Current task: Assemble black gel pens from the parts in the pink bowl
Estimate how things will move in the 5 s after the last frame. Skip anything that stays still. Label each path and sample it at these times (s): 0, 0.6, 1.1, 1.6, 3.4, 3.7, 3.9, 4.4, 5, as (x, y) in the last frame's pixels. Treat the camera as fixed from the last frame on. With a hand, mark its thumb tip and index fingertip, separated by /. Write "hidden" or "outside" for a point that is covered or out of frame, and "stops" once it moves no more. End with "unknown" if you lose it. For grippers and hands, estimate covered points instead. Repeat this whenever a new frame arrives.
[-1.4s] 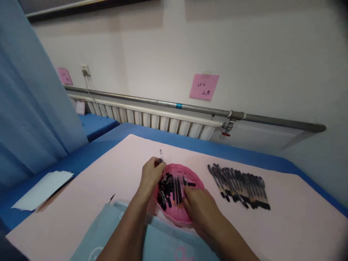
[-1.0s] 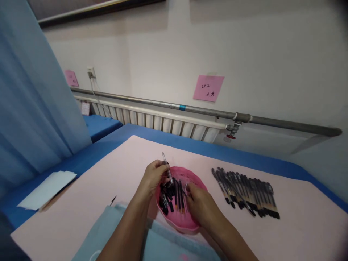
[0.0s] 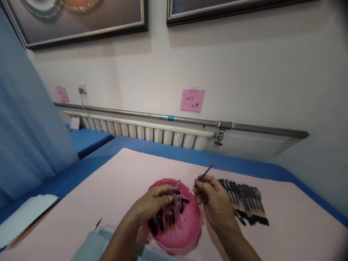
clear pen barrel: (175, 191) (181, 199) (179, 203) (175, 198) (171, 211) (179, 213) (185, 215) (188, 215) (188, 210)
black ink refill: (202, 178) (206, 177) (195, 181) (188, 177) (181, 198) (190, 200) (191, 199) (194, 199) (198, 198)
white tissue: hidden hidden hidden hidden hidden (216, 238) (199, 200) (200, 203) (217, 196)
left hand: (176, 197)/(181, 193) (181, 206)/(190, 202) (183, 205)/(189, 201) (180, 195)/(182, 193) (182, 194)/(179, 202) (188, 199)/(183, 206) (193, 200)/(189, 208) stops
right hand: (196, 181)/(199, 180) (198, 179)/(200, 180) (191, 184)/(195, 188) (200, 176)/(199, 172) unknown

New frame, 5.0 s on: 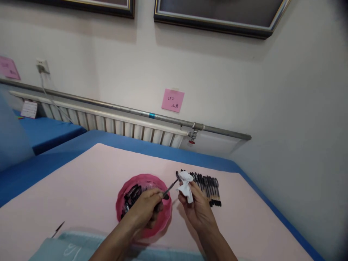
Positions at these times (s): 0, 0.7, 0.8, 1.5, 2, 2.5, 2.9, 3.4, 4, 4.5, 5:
clear pen barrel: (160, 199) hidden hidden hidden (133, 186) (136, 180) (139, 186) (157, 204) stops
black ink refill: (170, 188) (172, 187) (172, 186) (171, 187) (136, 168) (132, 167) (138, 171) (160, 183) (166, 185) stops
white tissue: (185, 186) (171, 189) (169, 191) (165, 193) outside outside hidden hidden hidden hidden hidden
black pen grip sleeve: (158, 193) (158, 193) (158, 193) (158, 193) (158, 193) (158, 193) (156, 192) (172, 166) (172, 166) (171, 168) (175, 166)
left hand: (166, 192)/(161, 200) (166, 200)/(171, 203) (168, 202)/(173, 203) (170, 193)/(168, 203) (140, 171)/(137, 174) (136, 170)/(133, 170) (142, 174)/(141, 174) (160, 187)/(162, 186) (163, 193)/(166, 191) (163, 193)/(166, 191) (163, 194)/(166, 196)
right hand: (186, 181)/(183, 179) (170, 188)/(171, 191) (171, 187)/(171, 193) (170, 189)/(172, 200) (155, 246)/(155, 247) (169, 192)/(166, 196) (162, 188)/(157, 186) (172, 168)/(172, 162) (173, 167)/(173, 163) (172, 169)/(172, 165) (178, 166)/(180, 162)

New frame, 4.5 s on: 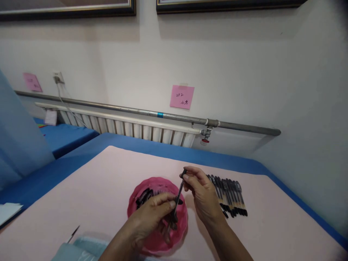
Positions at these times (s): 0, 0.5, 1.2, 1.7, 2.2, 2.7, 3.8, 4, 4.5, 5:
clear pen barrel: (173, 214) (173, 215) (173, 217) (172, 217) (171, 215) (170, 212) (171, 208) (171, 208) (183, 191) (195, 214)
black pen grip sleeve: (184, 173) (190, 171) (189, 174) (187, 176) (183, 179) (179, 184) (178, 192) (177, 192) (190, 177) (195, 193)
left hand: (176, 202)/(180, 200) (177, 204)/(180, 205) (179, 205)/(180, 208) (178, 204)/(180, 207) (177, 201)/(180, 201) (178, 199)/(180, 205) (176, 196)/(175, 209) (176, 196)/(174, 209) (159, 186)/(161, 189) (151, 190)/(155, 191)
right hand: (185, 174)/(185, 169) (192, 171)/(194, 166) (191, 175)/(192, 169) (189, 176)/(190, 171) (186, 178)/(186, 171) (179, 181)/(180, 180) (178, 181)/(174, 186) (177, 182)/(173, 188) (180, 186)/(177, 186) (194, 198)/(189, 202)

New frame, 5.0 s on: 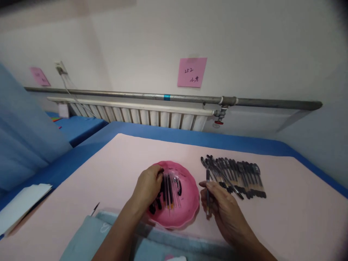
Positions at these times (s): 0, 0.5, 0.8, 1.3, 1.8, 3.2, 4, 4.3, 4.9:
clear pen barrel: (208, 196) (206, 191) (206, 193) (206, 192) (206, 192) (197, 202) (195, 203) (197, 204) (201, 201)
black pen grip sleeve: (208, 175) (206, 173) (205, 174) (206, 174) (205, 174) (188, 190) (186, 191) (188, 191) (190, 188)
left hand: (161, 173)/(166, 175) (174, 179)/(174, 181) (174, 180)/(175, 178) (168, 175)/(170, 175) (176, 180)/(172, 178) (180, 177)/(182, 176) (185, 180)/(182, 176) (186, 179)/(181, 172) (187, 174)/(186, 179)
right hand: (207, 181)/(201, 185) (204, 180)/(199, 184) (203, 181)/(200, 188) (203, 182)/(199, 188) (203, 182)/(200, 188) (193, 198)/(190, 208) (192, 203)/(192, 207) (194, 200)/(194, 208) (196, 198)/(194, 205)

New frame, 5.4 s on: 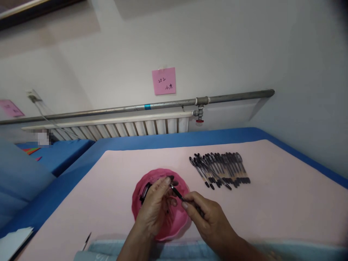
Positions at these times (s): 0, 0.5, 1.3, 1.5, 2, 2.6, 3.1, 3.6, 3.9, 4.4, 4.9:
clear pen barrel: (190, 204) (190, 204) (187, 203) (187, 204) (192, 209) (196, 197) (194, 194) (193, 193) (197, 190) stops
black pen grip sleeve: (178, 194) (178, 194) (178, 193) (177, 194) (178, 194) (189, 176) (190, 174) (205, 180) (212, 178) (210, 179) (213, 182)
silver pen tip cone: (172, 186) (172, 188) (172, 187) (172, 189) (170, 186) (187, 168) (188, 166) (212, 174) (220, 172) (218, 174) (220, 178)
left hand: (172, 179)/(174, 181) (174, 182)/(173, 186) (173, 182)/(173, 186) (173, 184)/(172, 188) (160, 184)/(163, 180) (137, 214)/(144, 215) (144, 217)/(148, 221) (175, 200)/(173, 198) (183, 202)/(178, 200) stops
right hand: (184, 202)/(182, 208) (184, 202)/(182, 208) (185, 200)/(185, 211) (184, 199)/(186, 210) (187, 196)/(188, 206) (191, 188)/(193, 190) (191, 187)/(191, 187) (197, 187)/(198, 184) (202, 186)/(203, 182) (198, 187)/(199, 185) (196, 186)/(196, 190)

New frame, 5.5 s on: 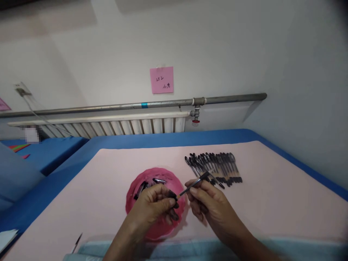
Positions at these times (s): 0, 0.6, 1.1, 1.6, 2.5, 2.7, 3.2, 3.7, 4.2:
clear pen barrel: (192, 186) (191, 185) (192, 186) (193, 183) (194, 183) (193, 184) (186, 189) (179, 194) (179, 195)
black pen grip sleeve: (203, 176) (201, 174) (200, 174) (202, 173) (199, 173) (199, 174) (183, 172) (167, 183) (166, 186)
silver pen tip cone: (210, 172) (207, 168) (205, 169) (207, 169) (203, 167) (202, 168) (182, 163) (161, 179) hidden
black pen end plug: (176, 204) (176, 199) (178, 199) (179, 198) (186, 196) (186, 197) (189, 210) (197, 207) (196, 209)
left hand: (179, 199)/(174, 200) (178, 199)/(178, 202) (180, 202)/(178, 207) (174, 197)/(175, 198) (159, 188)/(163, 181) (158, 188)/(161, 187) (156, 179)/(161, 173) (152, 180)/(157, 173) (156, 185)/(165, 177)
right hand: (190, 185)/(189, 187) (184, 189)/(182, 193) (185, 187)/(186, 192) (184, 185)/(186, 189) (189, 180)/(196, 189) (188, 181)/(195, 189) (183, 192)/(185, 201) (181, 199)/(176, 199) (181, 201)/(178, 201)

